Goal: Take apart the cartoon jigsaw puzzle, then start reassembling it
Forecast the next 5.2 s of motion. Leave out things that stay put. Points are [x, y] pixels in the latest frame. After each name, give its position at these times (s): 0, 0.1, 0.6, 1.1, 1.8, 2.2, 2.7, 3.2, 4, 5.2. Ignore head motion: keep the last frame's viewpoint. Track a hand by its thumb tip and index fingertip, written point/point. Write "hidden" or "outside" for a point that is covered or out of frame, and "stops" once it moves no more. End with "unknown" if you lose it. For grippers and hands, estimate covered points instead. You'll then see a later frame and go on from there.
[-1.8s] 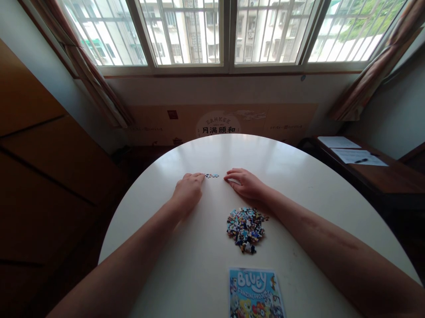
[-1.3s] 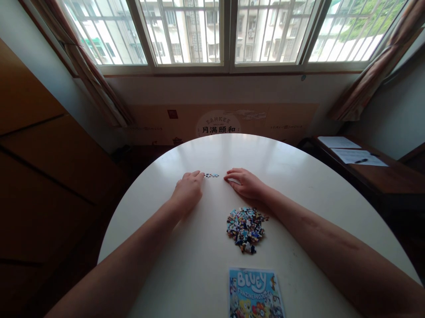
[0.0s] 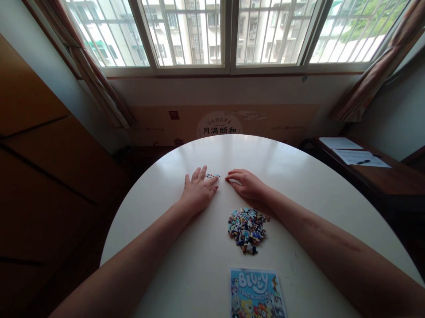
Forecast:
light blue jigsaw piece: hidden hidden hidden hidden [224, 201] [212, 197] [216, 193] [223, 181] [222, 177] [223, 176]
left hand: [216, 186]/[217, 177] [215, 186]/[216, 177] [215, 185]/[215, 176] [228, 209]/[235, 211] [220, 201]/[224, 202] [206, 193]/[211, 195] [215, 194]/[213, 195] [215, 191]/[218, 188] [204, 184]/[203, 173] unknown
right hand: [231, 183]/[224, 181] [231, 183]/[224, 181] [231, 183]/[225, 181] [231, 182]/[225, 181] [231, 183]/[225, 182] [231, 183]/[225, 182] [227, 191]/[220, 191] [228, 187]/[222, 186] [226, 186]/[221, 179] [227, 186]/[221, 178]

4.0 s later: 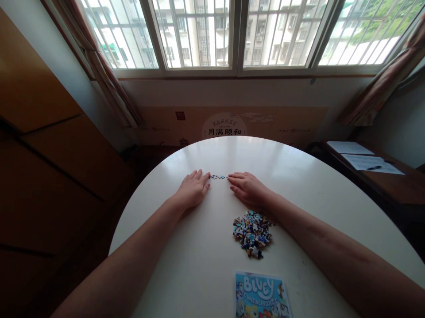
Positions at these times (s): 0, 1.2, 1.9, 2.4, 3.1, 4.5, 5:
dark multicolored jigsaw piece: hidden hidden hidden hidden hidden [213, 189] [206, 181]
right hand: [232, 187]/[226, 180] [232, 188]/[227, 179] [231, 188]/[226, 179] [231, 186]/[228, 178] [233, 184]/[229, 172] stops

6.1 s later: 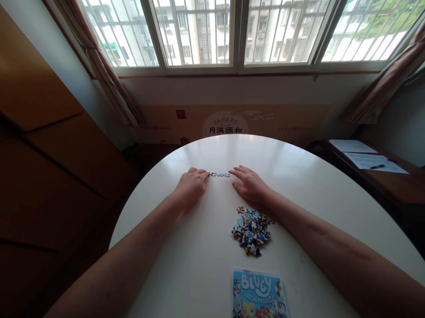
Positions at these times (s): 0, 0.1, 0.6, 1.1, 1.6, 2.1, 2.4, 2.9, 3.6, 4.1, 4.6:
left hand: [209, 178]/[211, 176] [208, 178]/[211, 176] [204, 181]/[205, 181] [204, 180]/[207, 180] [205, 178]/[208, 176] [235, 217]/[238, 220] [237, 214]/[235, 215] [238, 219]/[227, 216] [236, 218]/[227, 215] [236, 218]/[225, 216] [236, 226]/[224, 221]
right hand: [234, 184]/[229, 172] [234, 184]/[229, 172] [234, 184]/[229, 172] [234, 184]/[229, 173] [235, 184]/[229, 171] [236, 181]/[230, 172] [238, 180]/[231, 176] [252, 176]/[251, 173] [247, 198]/[244, 197] [255, 224]/[249, 219] [256, 226]/[247, 226]

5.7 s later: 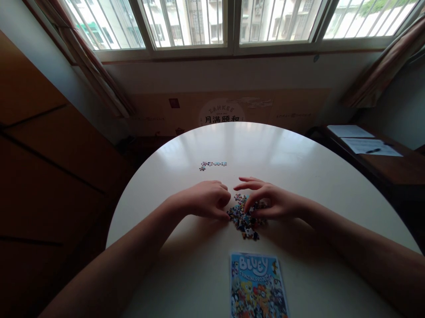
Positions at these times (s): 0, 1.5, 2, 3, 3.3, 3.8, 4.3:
dark blue jigsaw piece: hidden hidden [235, 198] [233, 186] [222, 182] [208, 177] [210, 175]
left hand: [228, 220]/[219, 211] [222, 212]/[218, 209] [235, 202]/[227, 206] [229, 189]/[225, 195] [210, 185]/[200, 190] [203, 174]/[201, 175] [206, 176]/[208, 178]
right hand: [254, 218]/[246, 214] [251, 234]/[247, 233] [251, 200]/[248, 199] [251, 201]/[246, 197] [253, 202]/[248, 200] stops

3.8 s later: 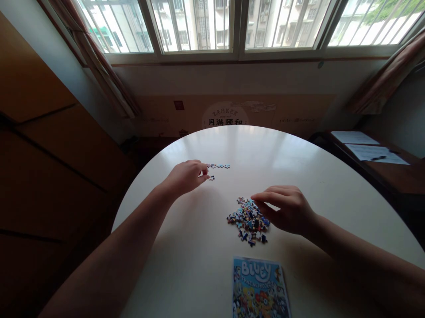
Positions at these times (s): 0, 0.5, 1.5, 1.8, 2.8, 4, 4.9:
blue patterned jigsaw piece: hidden hidden hidden hidden hidden [249, 188] [225, 187]
left hand: [207, 175]/[204, 177] [209, 177]/[211, 179] [211, 173]/[213, 173] [210, 171]/[212, 173] [212, 164]/[215, 161] [234, 181]/[237, 181] [223, 186]/[229, 186]
right hand: [258, 204]/[254, 203] [257, 204]/[253, 203] [258, 203]/[253, 201] [257, 202]/[252, 202] [242, 220]/[238, 209] [254, 190]/[254, 190] [265, 183]/[260, 179]

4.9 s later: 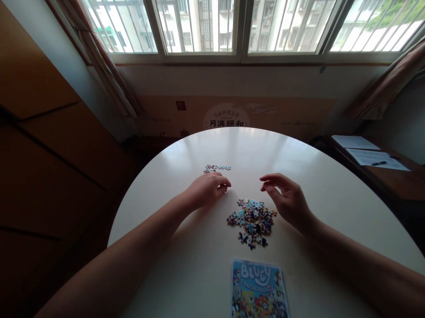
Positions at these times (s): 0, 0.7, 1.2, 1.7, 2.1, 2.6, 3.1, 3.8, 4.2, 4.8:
blue patterned jigsaw piece: [226, 188] [224, 187] [220, 173] stops
left hand: [224, 187]/[230, 188] [221, 189]/[226, 189] [217, 176]/[219, 168] [218, 179]/[220, 175] [215, 179]/[218, 170] [218, 180]/[219, 174] [219, 180]/[219, 172] [230, 223]/[221, 218] [223, 221]/[224, 217] [222, 221]/[224, 220]
right hand: [266, 185]/[261, 181] [261, 192]/[254, 190] [260, 193]/[253, 191] [260, 194]/[253, 192] [261, 194]/[254, 192] [261, 193]/[254, 191] [261, 192]/[255, 191] [253, 226]/[239, 227] [254, 225]/[238, 224] [257, 220]/[244, 218]

